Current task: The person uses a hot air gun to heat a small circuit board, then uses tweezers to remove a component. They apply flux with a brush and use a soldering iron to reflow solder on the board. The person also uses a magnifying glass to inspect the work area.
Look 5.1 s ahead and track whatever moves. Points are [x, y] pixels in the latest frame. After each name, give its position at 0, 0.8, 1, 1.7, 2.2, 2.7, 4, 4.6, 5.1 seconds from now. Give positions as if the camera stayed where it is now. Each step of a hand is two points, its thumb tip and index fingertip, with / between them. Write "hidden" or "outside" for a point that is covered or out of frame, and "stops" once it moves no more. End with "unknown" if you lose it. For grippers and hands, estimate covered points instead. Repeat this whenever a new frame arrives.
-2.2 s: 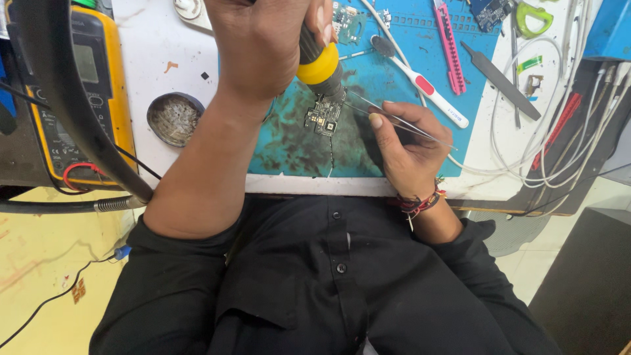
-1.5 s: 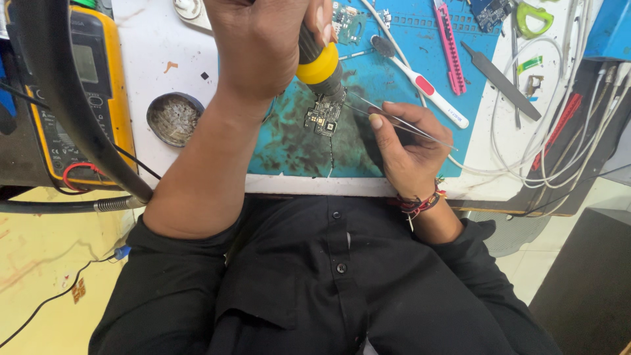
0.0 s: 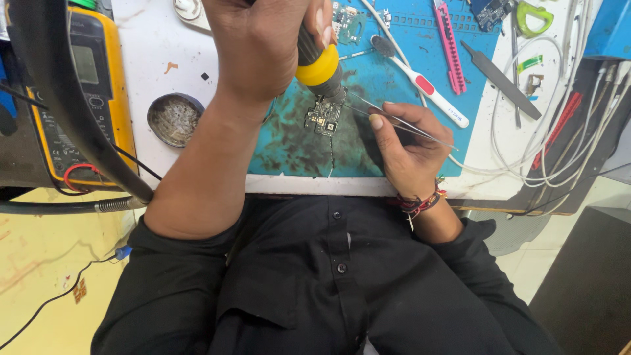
black and yellow hot air gun: [314, 56] [313, 56] [314, 56] [313, 56] [207, 125] hidden outside stops
metal tweezers: [402, 123] [402, 123] [402, 123] [405, 123] [412, 114] [408, 116] [406, 117] [403, 120] [402, 121]
left hand: outside/[313, 27] outside/[313, 25] outside/[312, 28] outside/[309, 28] [87, 134]/[169, 135] unknown
right hand: [378, 116]/[388, 106] [377, 117]/[387, 106] [378, 116]/[387, 106] [380, 117]/[391, 106] [392, 114]/[403, 101] [394, 117]/[403, 105] [383, 115]/[392, 102] stops

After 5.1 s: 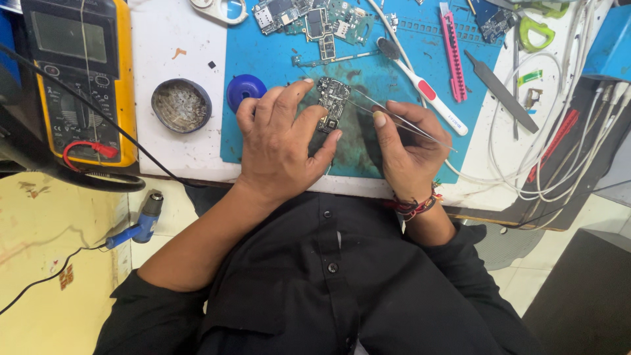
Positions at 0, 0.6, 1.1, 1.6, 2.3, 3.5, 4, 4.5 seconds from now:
metal tweezers: [401, 120] [401, 121] [401, 121] [402, 121] [405, 119] [412, 121] [409, 138] [386, 167]
round flux tin: [181, 106] [181, 106] [181, 106] [181, 106] [181, 106] [177, 109] [313, 142] [321, 137]
left hand: [336, 134]/[321, 111] [337, 136]/[322, 113] [336, 136]/[322, 113] [336, 137]/[321, 113] [336, 139]/[322, 116] [207, 124]/[134, 90] [326, 155]/[296, 116] [336, 152]/[309, 118]
right hand: [381, 116]/[391, 106] [380, 117]/[390, 107] [380, 117]/[390, 107] [379, 116]/[390, 106] [383, 116]/[394, 104] [392, 118]/[406, 101] [395, 136]/[406, 119] [364, 149]/[370, 149]

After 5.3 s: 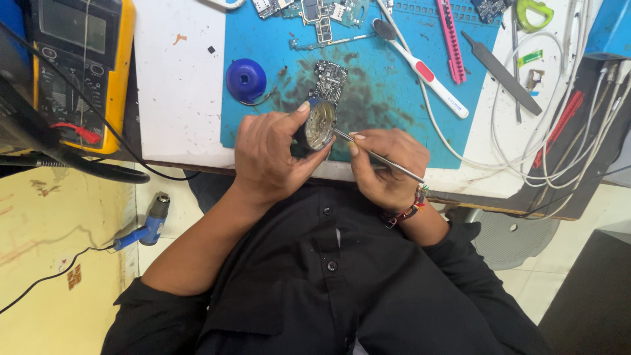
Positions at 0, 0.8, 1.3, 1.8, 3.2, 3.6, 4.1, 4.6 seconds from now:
metal tweezers: [379, 156] [371, 163] [368, 163] [364, 161] [399, 118] stops
round flux tin: [315, 126] [317, 127] [315, 126] [313, 125] [223, 60] stops
left hand: [330, 142]/[305, 109] [325, 142]/[313, 112] [326, 140]/[307, 109] [328, 139]/[302, 108] [273, 97]/[226, 56] [332, 119]/[320, 96] stops
right hand: [354, 141]/[360, 138] [350, 145]/[355, 142] [343, 145]/[349, 144] [348, 144]/[350, 142] [382, 113]/[389, 105] stops

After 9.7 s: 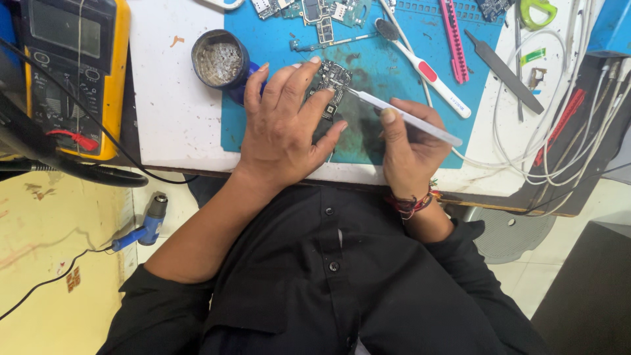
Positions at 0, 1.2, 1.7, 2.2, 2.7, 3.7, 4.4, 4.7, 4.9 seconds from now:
metal tweezers: [405, 116] [412, 91] [411, 93] [414, 94] [409, 113] [407, 116] stops
left hand: [342, 127]/[328, 92] [349, 133]/[335, 98] [355, 137]/[337, 99] [355, 137]/[338, 100] [355, 138]/[338, 97] [348, 133]/[330, 103] stops
right hand: [388, 113]/[396, 103] [396, 82]/[394, 85] [392, 85]/[393, 86] [397, 86]/[398, 87] [392, 107]/[397, 97] [387, 108]/[393, 99] [385, 109]/[390, 102] stops

